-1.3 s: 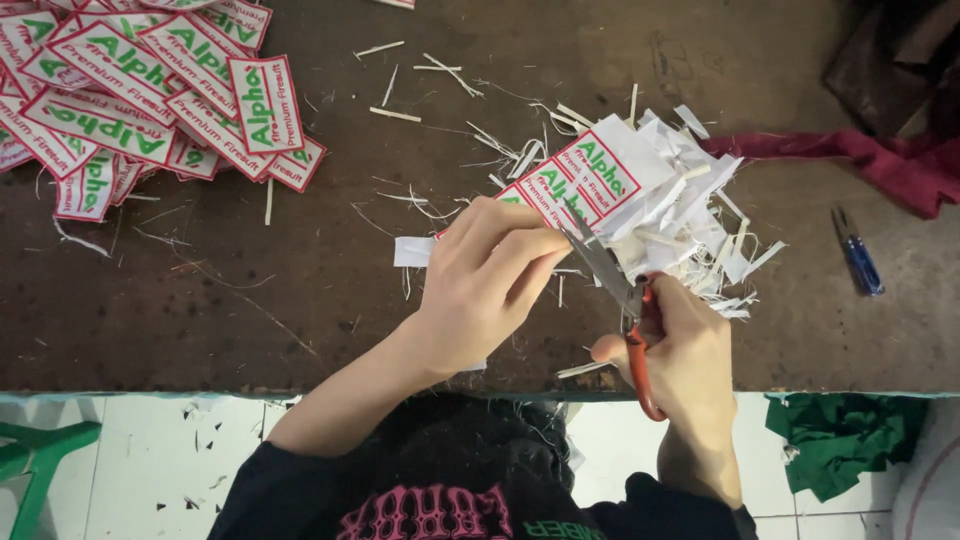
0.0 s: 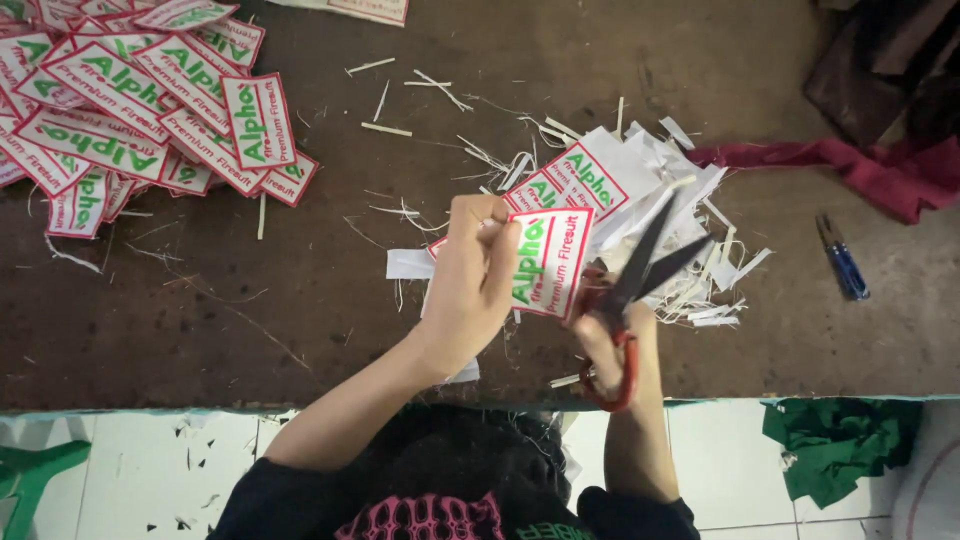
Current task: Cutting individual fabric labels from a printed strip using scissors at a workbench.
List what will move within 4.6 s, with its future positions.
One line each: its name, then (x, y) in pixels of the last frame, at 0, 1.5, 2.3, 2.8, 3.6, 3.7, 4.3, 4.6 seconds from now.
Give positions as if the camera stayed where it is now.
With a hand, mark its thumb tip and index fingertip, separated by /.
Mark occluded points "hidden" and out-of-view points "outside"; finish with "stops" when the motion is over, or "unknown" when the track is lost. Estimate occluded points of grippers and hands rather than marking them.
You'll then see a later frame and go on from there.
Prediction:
red-handled scissors: (615, 305) (615, 314) (608, 311) (602, 310) (594, 309) (592, 306) (592, 311) (589, 314)
single Alpha fabric label: (543, 262) (509, 215) (503, 211) (497, 210) (500, 221) (498, 217) (507, 227) (498, 222)
left hand: (511, 236)/(509, 228) (562, 248)/(562, 248) (568, 259)/(564, 254) (568, 250)/(560, 244) (562, 264)/(543, 259) (572, 251)/(552, 248) (578, 268)/(559, 252) (573, 254)/(552, 245)
right hand: (583, 303)/(569, 321) (574, 352)/(632, 321) (571, 357)/(620, 313) (566, 364)/(608, 318) (552, 357)/(600, 319) (541, 344)/(600, 305) (547, 332)/(612, 270) (555, 360)/(599, 262)

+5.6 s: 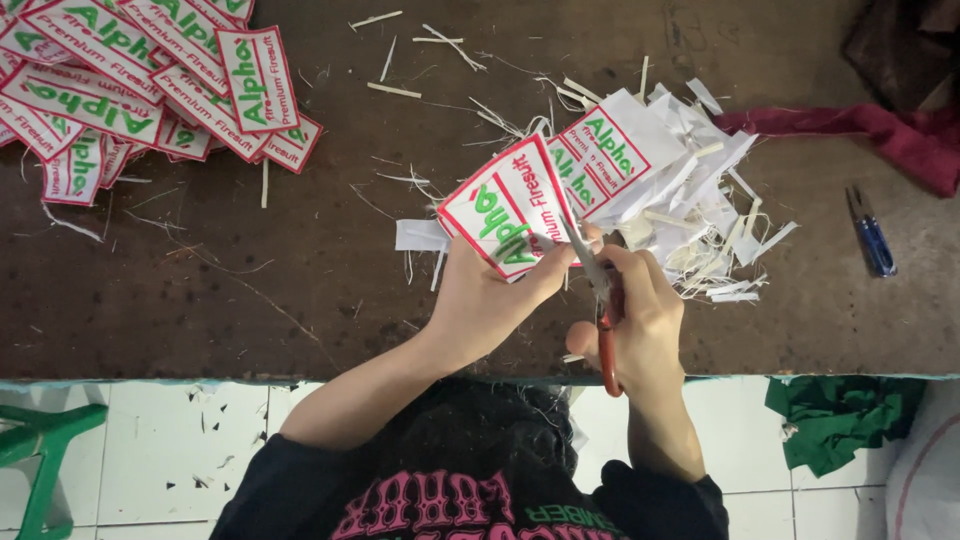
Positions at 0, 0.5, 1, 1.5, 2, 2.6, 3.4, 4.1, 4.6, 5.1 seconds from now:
red-handled scissors: (603, 291) (599, 287) (599, 290) (599, 290) (599, 294) (592, 296) (590, 295) (595, 310) (588, 306) (583, 302)
single Alpha fabric label: (507, 207) (506, 209) (511, 207) (517, 226) (520, 238) (518, 250) (525, 258) (523, 284) (527, 281) (515, 277)
left hand: (592, 247)/(571, 232) (576, 260)/(555, 247) (562, 251)/(548, 227) (564, 252)/(544, 239) (557, 256)/(555, 233) (561, 251)/(553, 245) (554, 230)/(552, 221) (554, 238)/(552, 231) (552, 239)/(548, 238) (545, 237)/(545, 235)
right hand: (565, 355)/(604, 259) (563, 348)/(595, 259) (564, 351)/(596, 260) (566, 355)/(594, 261) (563, 351)/(597, 266) (555, 355)/(588, 257) (557, 348)/(586, 262) (586, 370)/(563, 268) (571, 366)/(575, 260) (556, 355)/(567, 266)

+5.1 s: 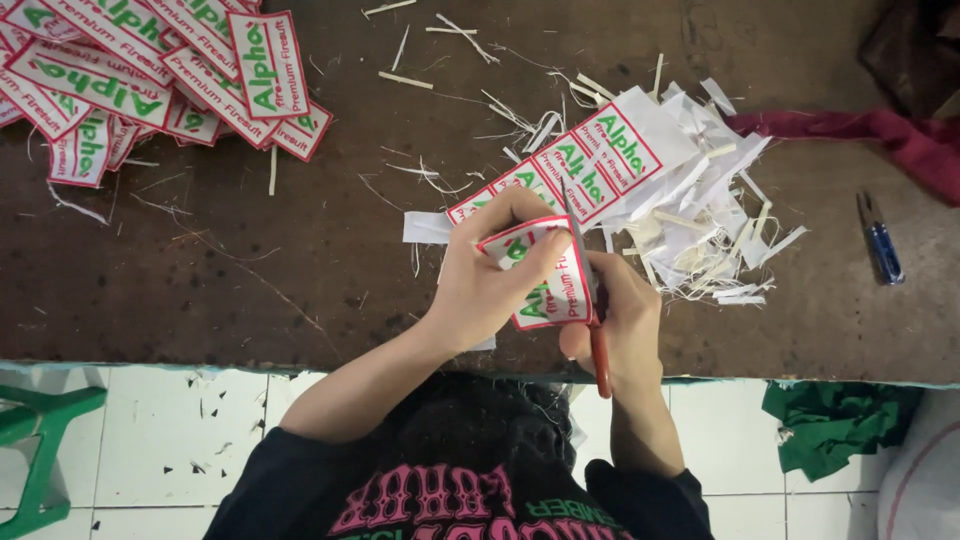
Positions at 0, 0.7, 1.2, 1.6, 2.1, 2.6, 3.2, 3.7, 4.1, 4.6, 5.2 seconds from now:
red-handled scissors: (593, 300) (591, 297) (608, 290) (658, 306) (645, 317) (636, 323) (659, 304) (662, 305) (637, 311) (627, 300) (613, 291)
single Alpha fabric label: (542, 272) (543, 282) (526, 258) (303, 72) (317, 91) stops
strip of Alpha fabric labels: (564, 177) (564, 177) (564, 177) (564, 177) (573, 194) (766, 181) (711, 164) (705, 126) (664, 140) (651, 151) (644, 137)
left hand: (559, 232)/(558, 230) (573, 244)/(565, 247) (545, 217)/(544, 214) (334, 89)/outside (498, 274)/(445, 216) (474, 198)/(496, 136) (595, 172)/(604, 184) (597, 142)/(611, 137) (608, 161)/(630, 151) (605, 176)/(625, 163) (614, 168)/(632, 164)
right hand: (564, 352)/(576, 263) (571, 364)/(578, 260) (581, 343)/(586, 283) (639, 342)/(663, 314) (604, 347)/(666, 312) (596, 354)/(654, 313) (649, 324)/(613, 267) (724, 375)/(602, 312) (687, 385)/(590, 300) (683, 370)/(575, 290) (634, 339)/(560, 290)

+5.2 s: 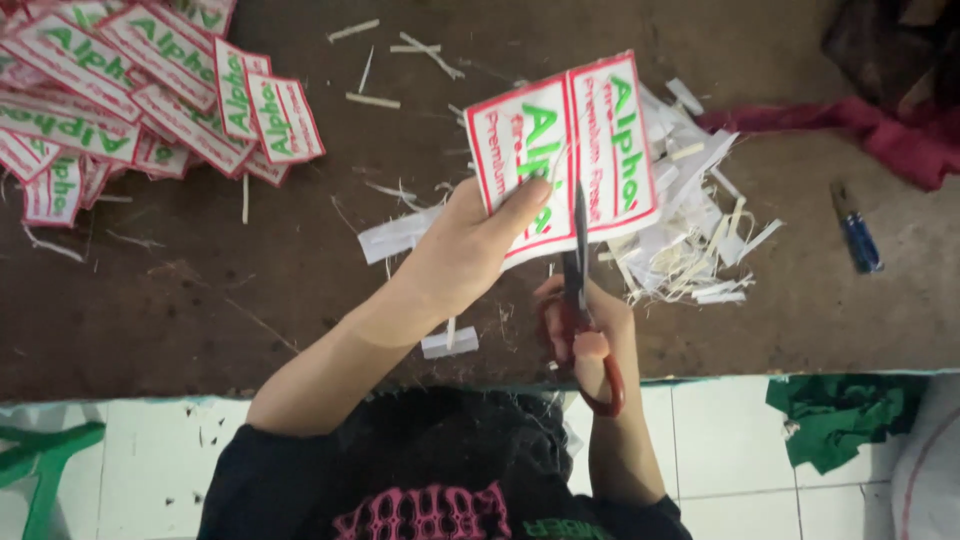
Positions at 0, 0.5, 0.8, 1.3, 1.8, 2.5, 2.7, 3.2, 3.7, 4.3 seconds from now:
red-handled scissors: (578, 300) (561, 307) (566, 293) (559, 285) (552, 287) (557, 291) (562, 293) (556, 292) stops
strip of Alpha fabric labels: (566, 154) (554, 169) (554, 167) (532, 150) (524, 151) (518, 155) (511, 168) (519, 169) (528, 181) (527, 188)
left hand: (556, 182)/(580, 176) (539, 197)/(512, 235) (554, 197)/(566, 184) (533, 188)/(525, 212) (526, 183)/(550, 187) (525, 186)/(546, 189) (524, 188)/(537, 200) (523, 203)/(536, 198) (539, 216)/(538, 221) (530, 206)/(534, 200)
right hand: (594, 348)/(531, 301) (567, 343)/(520, 283) (594, 336)/(520, 296) (601, 337)/(517, 288) (571, 322)/(530, 331) (568, 331)/(526, 269) (587, 334)/(513, 286) (589, 343)/(511, 294) (592, 334)/(513, 314) (579, 347)/(510, 311)

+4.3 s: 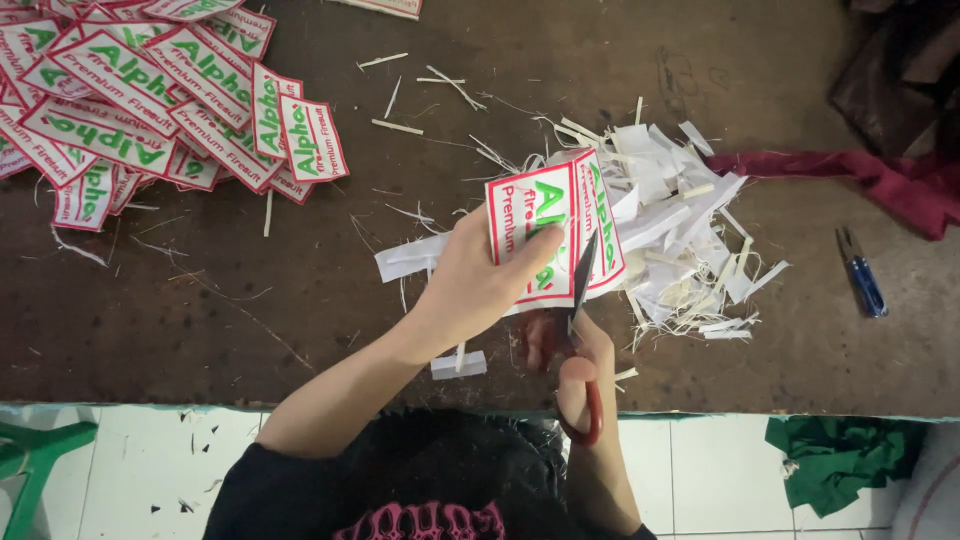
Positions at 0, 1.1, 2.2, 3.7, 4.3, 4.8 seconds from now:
red-handled scissors: (570, 321) (569, 323) (577, 315) (581, 288) (622, 277) (593, 279)
strip of Alpha fabric labels: (561, 231) (559, 251) (570, 277) (586, 275) (514, 231) (514, 231)
single Alpha fabric label: hidden hidden hidden (536, 282) (506, 156) (523, 211)
left hand: (553, 242)/(556, 235) (557, 247)/(551, 254) (563, 253)/(559, 244) (569, 244)/(549, 255) (485, 102)/(508, 124) (482, 182)/(525, 198)
right hand: (596, 382)/(524, 340) (608, 385)/(525, 368) (592, 387)/(539, 373) (606, 320)/(566, 258) (666, 288)/(559, 265) (620, 261)/(548, 303)

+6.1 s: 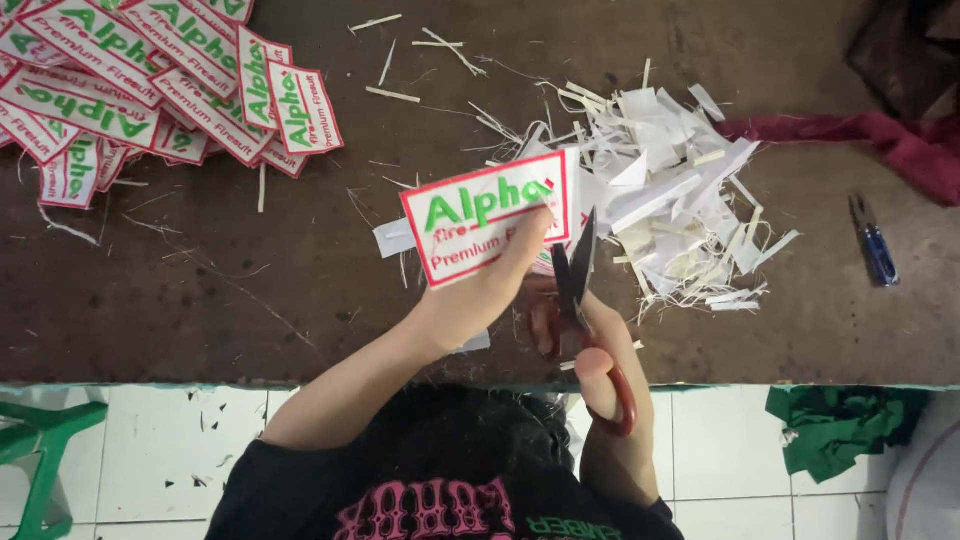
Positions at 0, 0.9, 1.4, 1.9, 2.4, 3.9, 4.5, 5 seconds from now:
red-handled scissors: (571, 307) (575, 296) (574, 288) (587, 293) (584, 301) (647, 282) (618, 269) (635, 259)
single Alpha fabric label: (487, 216) (499, 239) (509, 261) (518, 255) (526, 274) (547, 254) (555, 290) (522, 326)
left hand: (548, 237)/(541, 249) (557, 270)/(556, 249) (545, 266)/(567, 252) (470, 306)/(503, 185) (561, 232)/(542, 242) (510, 193)/(534, 252) (535, 218)/(576, 202) (525, 227)/(564, 211)
right hand: (604, 384)/(514, 313) (606, 347)/(549, 352) (605, 343)/(550, 342) (602, 342)/(571, 346) (591, 354)/(562, 342) (589, 285)/(596, 251) (566, 268)/(576, 236) (583, 246)/(589, 223)

